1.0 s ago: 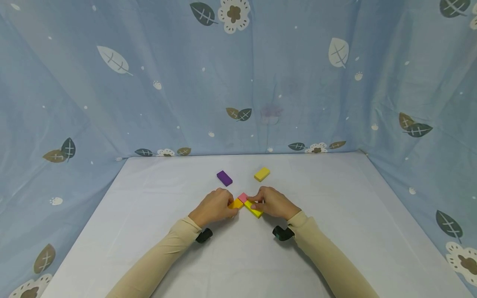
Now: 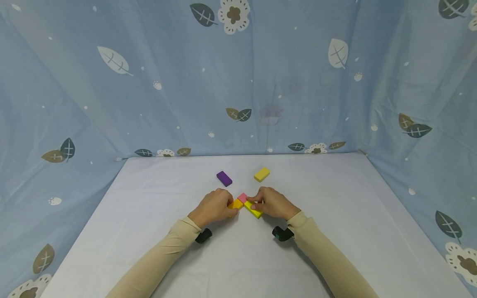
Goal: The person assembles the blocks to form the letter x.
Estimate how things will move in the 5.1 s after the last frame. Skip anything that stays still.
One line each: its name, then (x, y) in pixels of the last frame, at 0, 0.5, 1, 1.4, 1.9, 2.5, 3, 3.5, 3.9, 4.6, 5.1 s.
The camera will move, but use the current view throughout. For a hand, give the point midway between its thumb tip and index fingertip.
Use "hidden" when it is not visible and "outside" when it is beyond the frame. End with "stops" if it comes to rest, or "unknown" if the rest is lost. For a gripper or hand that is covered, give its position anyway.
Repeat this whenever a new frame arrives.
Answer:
left hand: (231, 213) (231, 213) (232, 213) (234, 204) (234, 197) (235, 192) (235, 194) (237, 197) (239, 201) (240, 204) (240, 204)

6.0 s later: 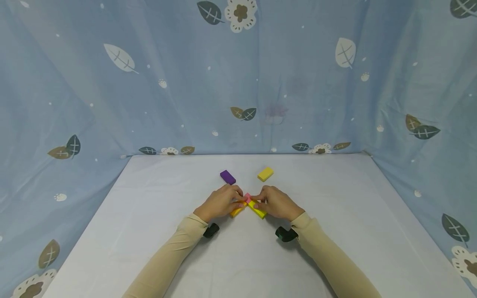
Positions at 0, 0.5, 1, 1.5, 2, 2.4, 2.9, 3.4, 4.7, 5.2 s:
right hand: (252, 205) (252, 206) (251, 206) (251, 205) (251, 205) (252, 199) (259, 181) (268, 168) (271, 170) (267, 172)

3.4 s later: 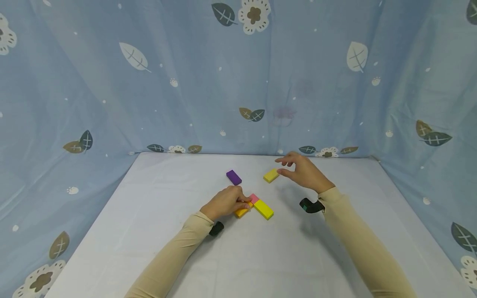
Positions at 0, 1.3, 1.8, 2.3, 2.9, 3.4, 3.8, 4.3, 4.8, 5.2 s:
right hand: (276, 169) (277, 171) (274, 173) (271, 176) (271, 178) (273, 179) (273, 178) (271, 179) (270, 180) (268, 182)

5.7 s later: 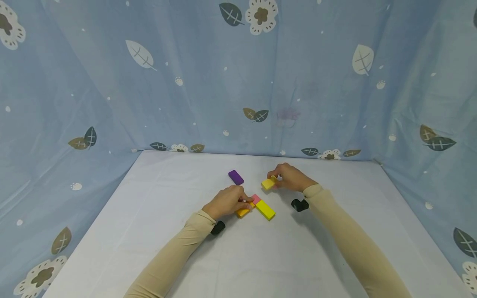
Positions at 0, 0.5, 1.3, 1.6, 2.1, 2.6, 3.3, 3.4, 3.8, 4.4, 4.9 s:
pale yellow rectangular block: (269, 183) (268, 186) (265, 190) stops
right hand: (269, 185) (268, 187) (265, 191) (265, 193) stops

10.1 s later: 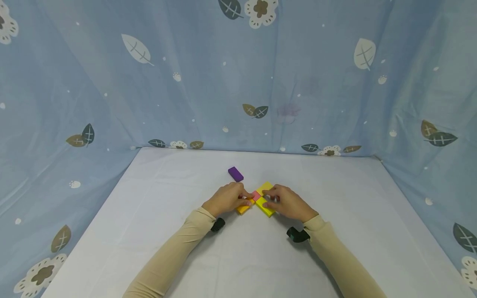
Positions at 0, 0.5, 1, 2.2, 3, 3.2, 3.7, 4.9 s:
left hand: (251, 201) (251, 201) (251, 202) (245, 184) (232, 168) (230, 167) (228, 168) (235, 176)

